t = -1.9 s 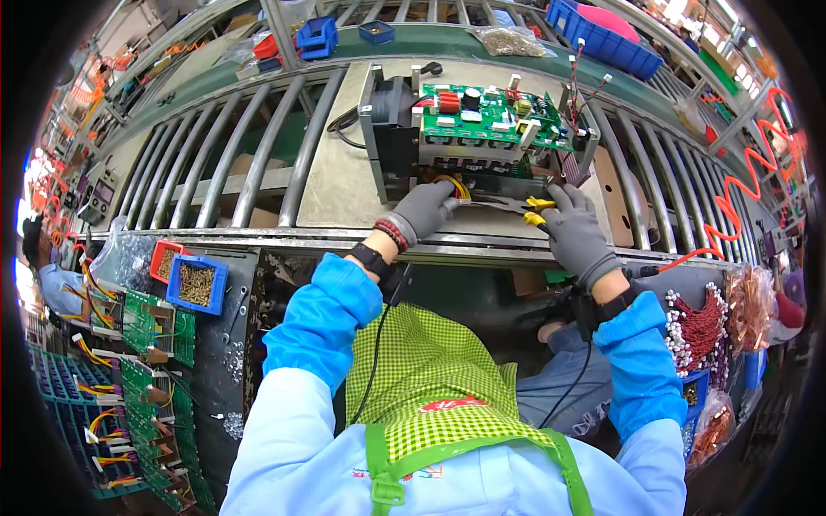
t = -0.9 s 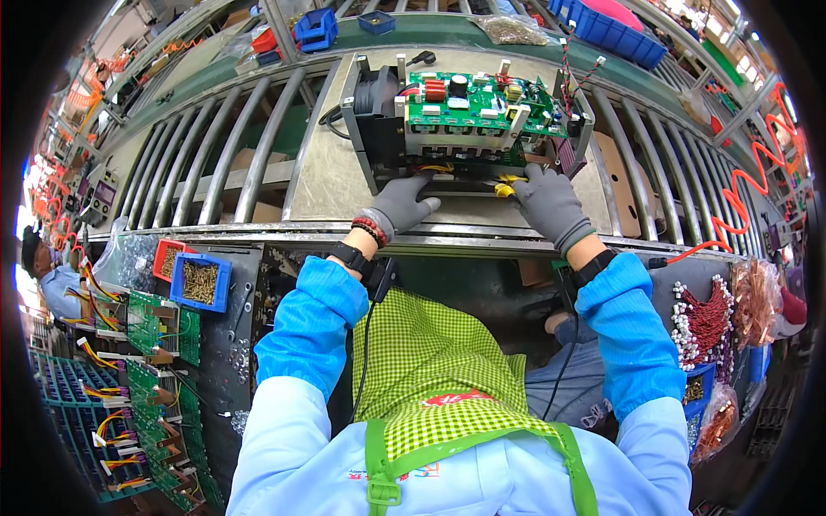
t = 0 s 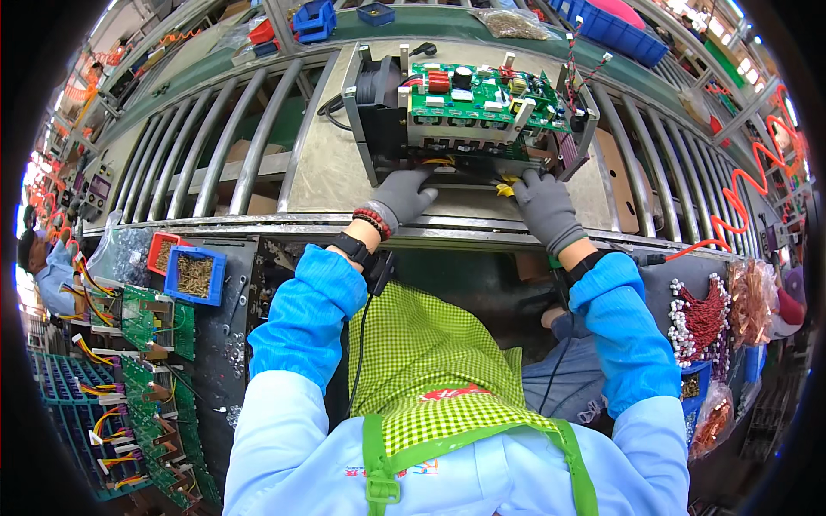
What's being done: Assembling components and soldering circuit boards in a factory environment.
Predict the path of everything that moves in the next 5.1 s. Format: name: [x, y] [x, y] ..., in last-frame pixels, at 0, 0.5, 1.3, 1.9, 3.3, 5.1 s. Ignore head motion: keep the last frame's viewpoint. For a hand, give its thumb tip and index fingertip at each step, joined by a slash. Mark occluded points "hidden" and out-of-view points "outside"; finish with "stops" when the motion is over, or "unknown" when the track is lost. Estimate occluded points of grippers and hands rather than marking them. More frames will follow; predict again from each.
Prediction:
yellow-handled long-nose pliers: [503, 186] [505, 183] [637, 265] [696, 355] hidden hidden
machine wire leads with white connectors: [573, 71] [573, 71] [573, 71] [573, 71] [501, 71] [543, 85]
left hand: [435, 195]/[428, 175] [434, 193]/[426, 178] [428, 199]/[419, 183] [516, 173]/[506, 171] [479, 71]/[467, 63] [534, 88]/[512, 89]
right hand: [521, 198]/[523, 190] [514, 202]/[524, 185] [623, 284]/[635, 272] [673, 321]/[683, 316] [523, 95]/[523, 94] [529, 94]/[533, 81]

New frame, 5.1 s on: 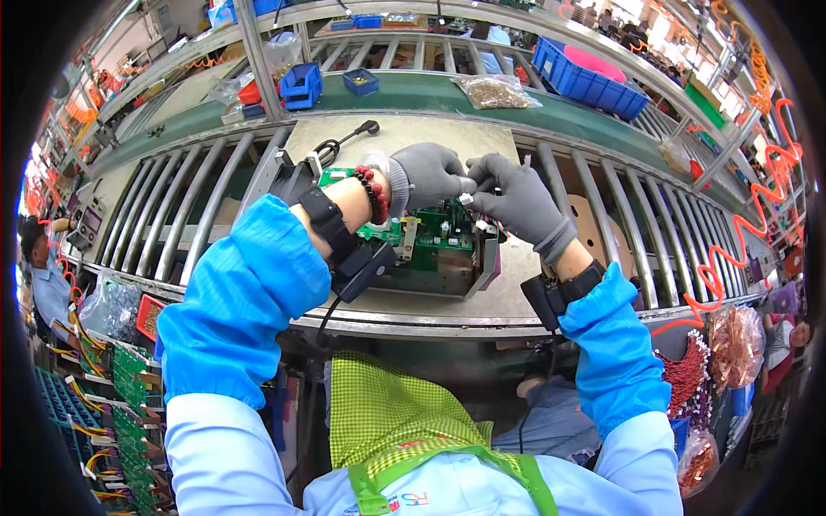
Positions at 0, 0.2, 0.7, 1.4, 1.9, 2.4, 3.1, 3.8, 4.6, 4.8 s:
machine wire leads with white connectors: [472, 200] [473, 196] [486, 218] [499, 225] [503, 214] [494, 215] [486, 203] stops
left hand: [472, 192]/[454, 190] [454, 196]/[451, 183] [476, 284]/[477, 282] [488, 239]/[499, 240] [482, 238]/[496, 240] [506, 238]/[502, 246] [477, 194]/[477, 191] [477, 190]/[481, 205] [483, 262]/[489, 269] [476, 238]/[486, 236]
right hand: [467, 199]/[475, 181] [473, 200]/[471, 185] [488, 202]/[483, 196] [504, 207]/[501, 199] [496, 200]/[489, 193] [513, 204]/[501, 185] [491, 198]/[487, 181] [499, 187]/[492, 179] stops

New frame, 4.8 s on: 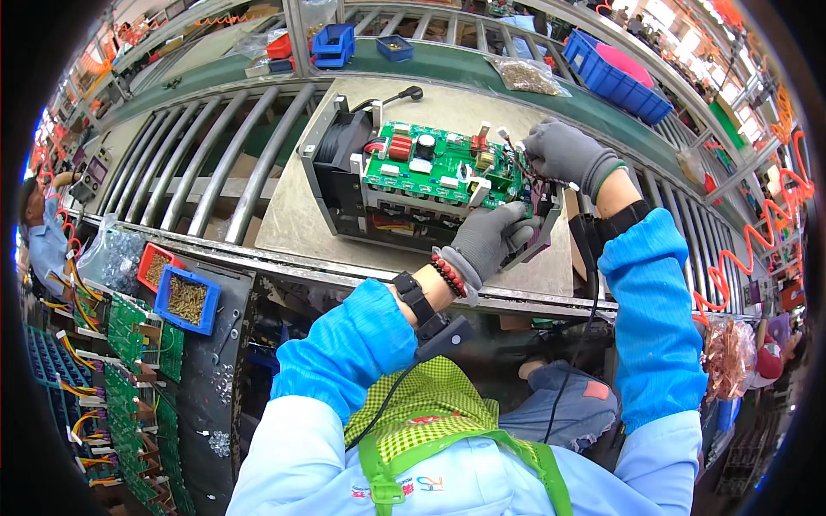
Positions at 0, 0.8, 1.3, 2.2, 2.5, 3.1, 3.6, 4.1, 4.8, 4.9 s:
machine wire leads with white connectors: [529, 174] [537, 171] [534, 168] [535, 174] [530, 190] [531, 208] [531, 206] [520, 220] [536, 167] [535, 160]
left hand: [516, 207]/[524, 206] [515, 207]/[524, 207] [481, 123]/[486, 110] [492, 101]/[483, 108] [520, 253]/[518, 265] [521, 214]/[531, 212] [527, 224]/[531, 217] [489, 210]/[507, 234] [522, 210]/[528, 233] [520, 217]/[524, 232]
right hand: [538, 164]/[537, 156] [537, 163]/[532, 156] [556, 132]/[543, 141] [546, 168]/[543, 162] [540, 179]/[536, 175] [546, 183]/[542, 179] [543, 185]/[542, 179] [521, 225]/[515, 214] [543, 148]/[540, 141] [535, 133]/[536, 129]

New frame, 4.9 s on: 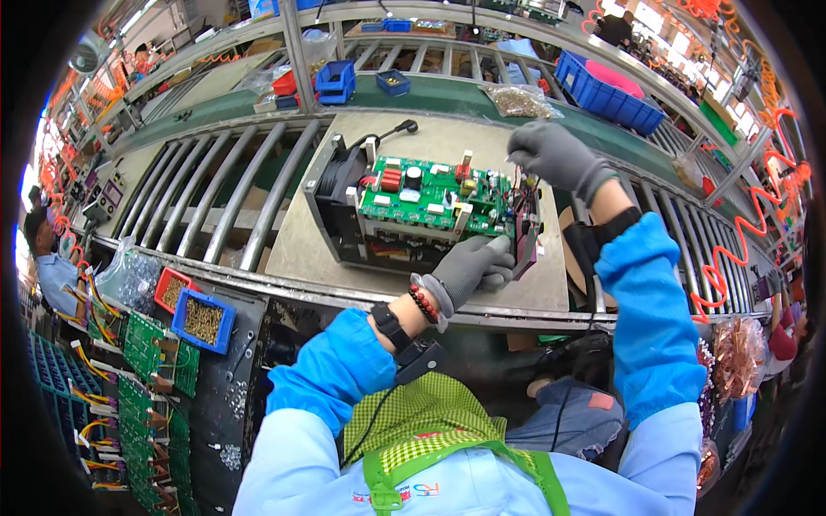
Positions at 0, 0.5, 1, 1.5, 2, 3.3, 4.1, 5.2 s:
machine wire leads with white connectors: [519, 183] [511, 185] [513, 188] [513, 191] [510, 207] [512, 191] [511, 198] [507, 198]
left hand: [506, 237]/[513, 251] [498, 226]/[506, 223] [497, 227]/[507, 225] [498, 229]/[508, 226] [500, 224]/[510, 222] [491, 225]/[503, 224] stops
right hand: [516, 158]/[518, 153] [503, 166]/[504, 163] [503, 169]/[503, 165] [502, 172]/[499, 169] [453, 189]/[440, 160] [508, 167]/[513, 167] [506, 166]/[505, 164] [499, 173]/[498, 172]

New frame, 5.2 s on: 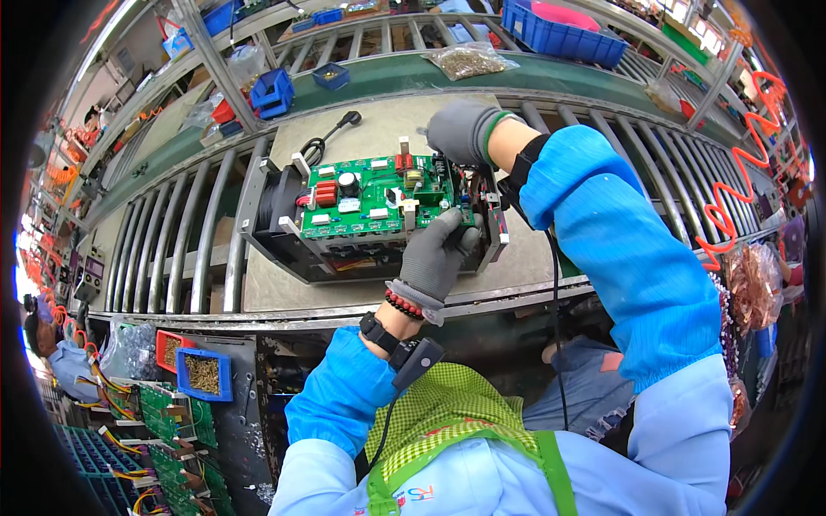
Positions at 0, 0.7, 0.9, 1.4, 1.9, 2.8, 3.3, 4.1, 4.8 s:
machine wire leads with white connectors: [465, 175] [453, 173] [453, 173] [439, 156] [433, 156] [450, 150] [449, 160] [449, 152] [448, 167]
left hand: [450, 213]/[463, 211] [393, 254]/[401, 218] [351, 156]/[359, 134] [438, 138]/[410, 131] [420, 122]/[401, 123] [426, 136]/[424, 135] [412, 141]/[409, 126] [423, 140]/[415, 134] [414, 144]/[408, 117]
right hand: [452, 148]/[450, 147] [481, 171]/[467, 179] [485, 191]/[471, 180] [441, 130]/[435, 118] [416, 151]/[410, 150] [444, 137]/[421, 146] [434, 135]/[426, 154] [433, 130]/[430, 145] [435, 151]/[433, 157]

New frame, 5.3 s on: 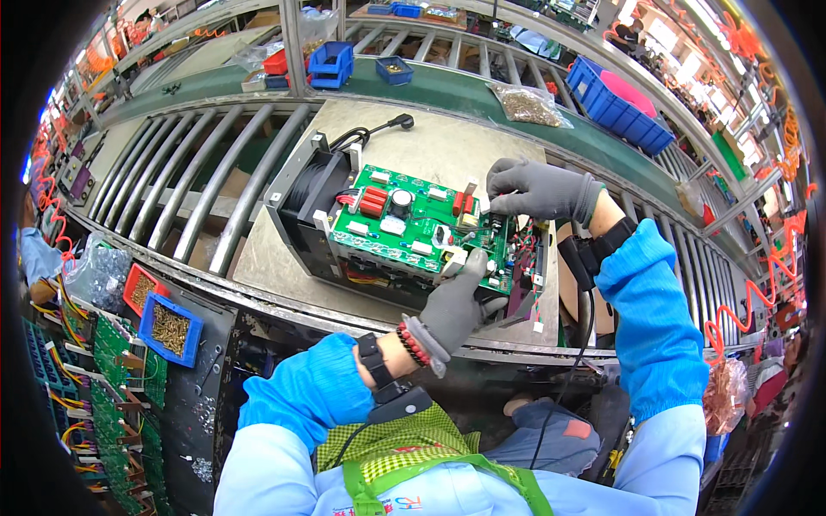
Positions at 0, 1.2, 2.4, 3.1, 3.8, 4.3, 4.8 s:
red and black twisted wire with white connectors: hidden hidden hidden hidden hidden [464, 387] [433, 351]
purple and black wire with white connectors: hidden hidden hidden hidden hidden [522, 323] [490, 318]
machine wire leads with white connectors: [514, 226] [541, 239] hidden hidden [499, 195] stops
left hand: [480, 259]/[489, 254] [507, 264]/[519, 269] [423, 290]/[427, 285] [431, 293]/[429, 296] [536, 363]/[541, 339] [484, 364]/[499, 347] [461, 328]/[477, 329]
right hand: [497, 209]/[502, 202] [501, 222]/[515, 212] [674, 439]/[675, 439] [667, 449]/[667, 447] [755, 413]/[754, 400] [524, 356]/[536, 327] [481, 346]/[489, 336]

